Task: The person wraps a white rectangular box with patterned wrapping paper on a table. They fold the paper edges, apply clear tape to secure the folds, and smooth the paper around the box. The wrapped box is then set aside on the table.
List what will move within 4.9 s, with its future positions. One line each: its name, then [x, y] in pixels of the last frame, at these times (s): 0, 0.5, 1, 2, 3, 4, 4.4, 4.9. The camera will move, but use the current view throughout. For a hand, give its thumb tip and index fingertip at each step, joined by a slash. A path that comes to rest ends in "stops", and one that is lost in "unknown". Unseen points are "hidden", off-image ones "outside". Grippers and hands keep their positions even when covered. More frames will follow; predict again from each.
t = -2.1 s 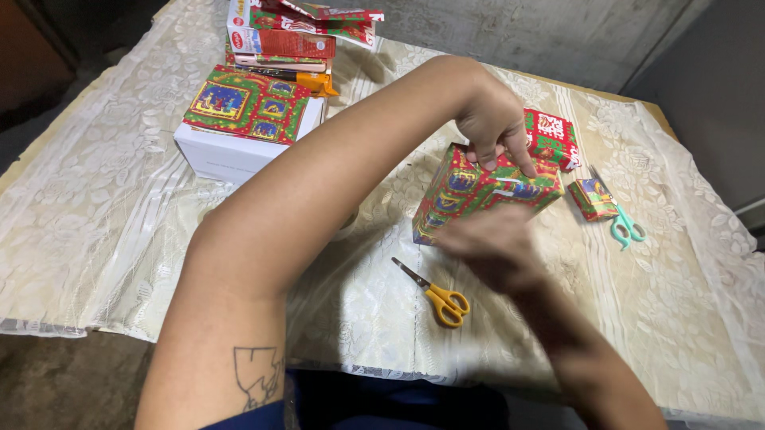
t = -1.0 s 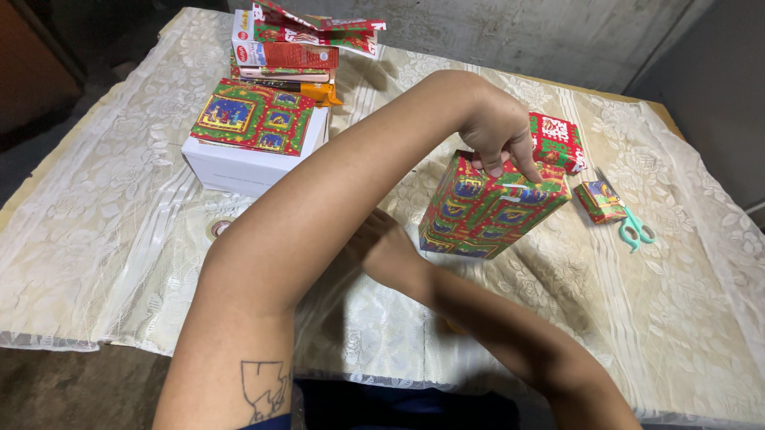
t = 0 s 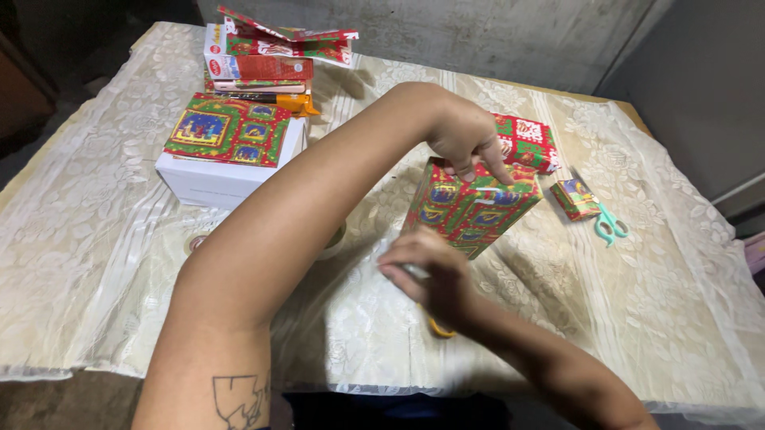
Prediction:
box wrapped in red and green paper with blue pictures: [470, 208] [460, 211] stops
small strip of clear tape: [382, 264] [510, 173] [482, 186] [489, 175] [454, 178] [476, 182] stops
left hand: [460, 183]/[508, 185] [455, 187]/[499, 184] [459, 188]/[486, 182] [459, 187]/[488, 177] [447, 182]/[462, 168] [455, 187]/[482, 185] [455, 186]/[488, 183] [455, 186]/[489, 182]
right hand: [386, 272]/[386, 264] [528, 175]/[525, 168] [500, 188]/[493, 183] [501, 172]/[496, 163] [467, 175]/[461, 164] [490, 187]/[483, 175] [491, 194]/[483, 180] [494, 196]/[483, 185]

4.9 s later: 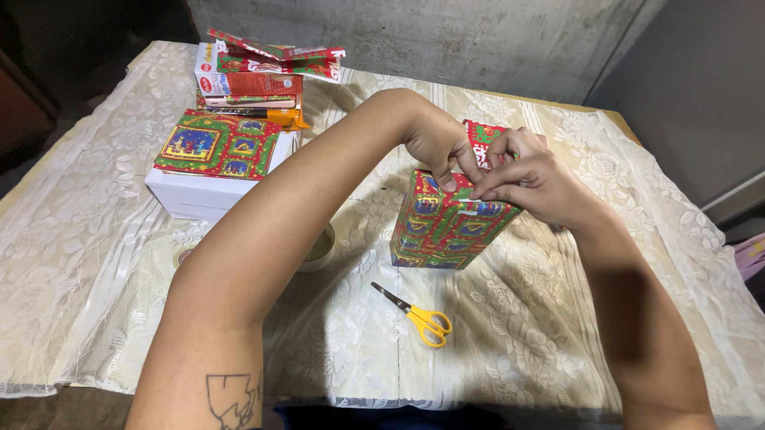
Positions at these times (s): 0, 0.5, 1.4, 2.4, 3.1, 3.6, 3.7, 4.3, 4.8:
left hand: [448, 196]/[482, 192] [448, 195]/[482, 192] [446, 197]/[487, 194] [477, 197]/[472, 199] [454, 201]/[482, 197] [448, 198]/[483, 196] [446, 199]/[483, 197] [443, 202]/[467, 194] [402, 195]/[422, 186]
right hand: [486, 206]/[474, 195] [491, 203]/[477, 196] [509, 200]/[488, 202] [510, 224]/[491, 203] [501, 230]/[491, 204] [484, 235]/[488, 203] [487, 230]/[493, 200] [496, 221]/[516, 185] [479, 244]/[483, 206]

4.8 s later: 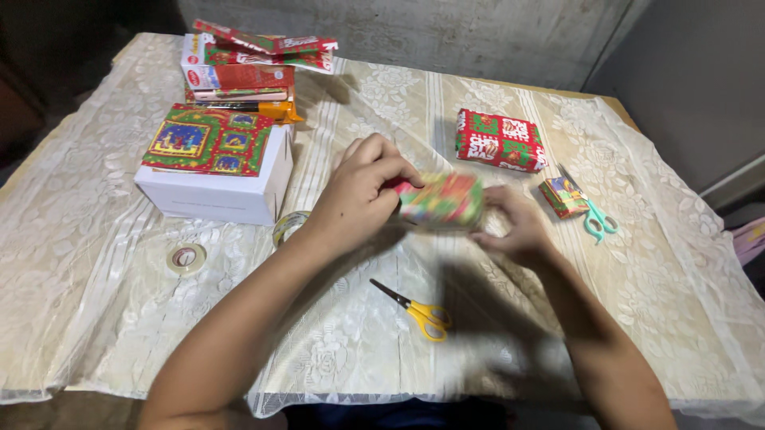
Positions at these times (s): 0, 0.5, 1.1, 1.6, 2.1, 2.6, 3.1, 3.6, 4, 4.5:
box wrapped in red and green paper with blue pictures: [440, 201] [495, 112] [493, 116] stops
left hand: [395, 190]/[415, 180] [371, 243]/[386, 232] [387, 267]/[397, 263] [388, 273]/[391, 270] [293, 176]/[265, 143] [243, 175]/[193, 140] [208, 148]/[161, 124] [194, 142]/[156, 119] [196, 143]/[166, 122] [215, 150]/[191, 133]
right hand: [475, 235]/[478, 197] [519, 154]/[532, 131] [514, 152]/[523, 133] [511, 148]/[525, 132] [463, 195]/[460, 177] [410, 183]/[409, 156] [291, 86]/[252, 45] [278, 84]/[247, 57] [275, 80]/[252, 65] [279, 94]/[251, 85]

